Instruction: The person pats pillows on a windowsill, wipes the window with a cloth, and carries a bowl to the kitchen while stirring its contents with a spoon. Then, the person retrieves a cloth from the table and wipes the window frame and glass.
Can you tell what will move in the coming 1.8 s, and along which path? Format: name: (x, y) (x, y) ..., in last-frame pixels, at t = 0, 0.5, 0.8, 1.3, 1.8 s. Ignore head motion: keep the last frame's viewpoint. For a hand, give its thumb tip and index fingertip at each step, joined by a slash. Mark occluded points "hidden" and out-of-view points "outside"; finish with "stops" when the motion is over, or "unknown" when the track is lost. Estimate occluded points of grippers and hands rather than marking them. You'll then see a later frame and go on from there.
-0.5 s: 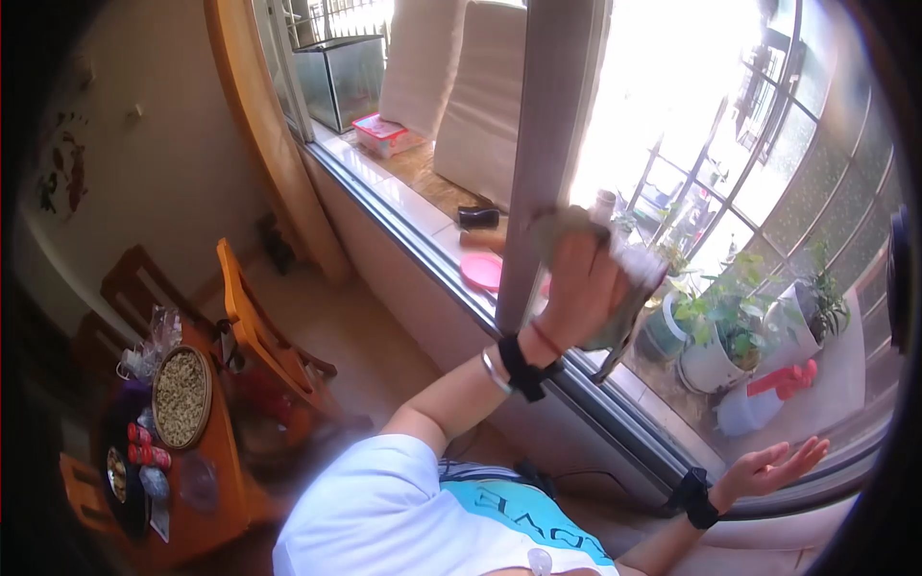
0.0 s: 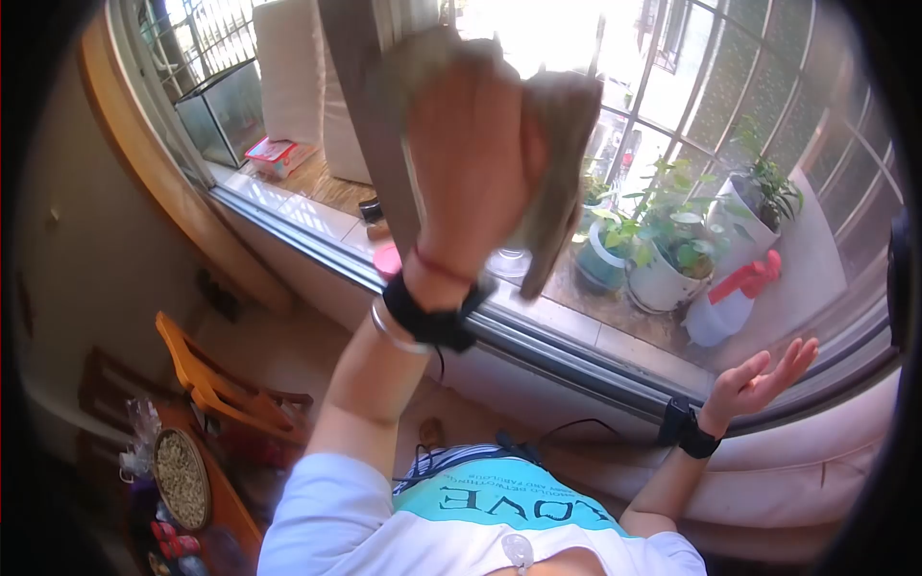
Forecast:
gray-green cleaning cloth: (530, 137) (536, 263) (604, 291) (778, 371) (736, 370)
left hand: (526, 120)/(511, 107) (561, 277)/(554, 266) (621, 310)/(618, 299) (432, 206)/(368, 166) (430, 204)/(392, 171)
right hand: (772, 350)/(802, 334) (768, 352)/(800, 333) (613, 355)/(640, 318) (766, 376)/(795, 365) (697, 339)/(745, 336)

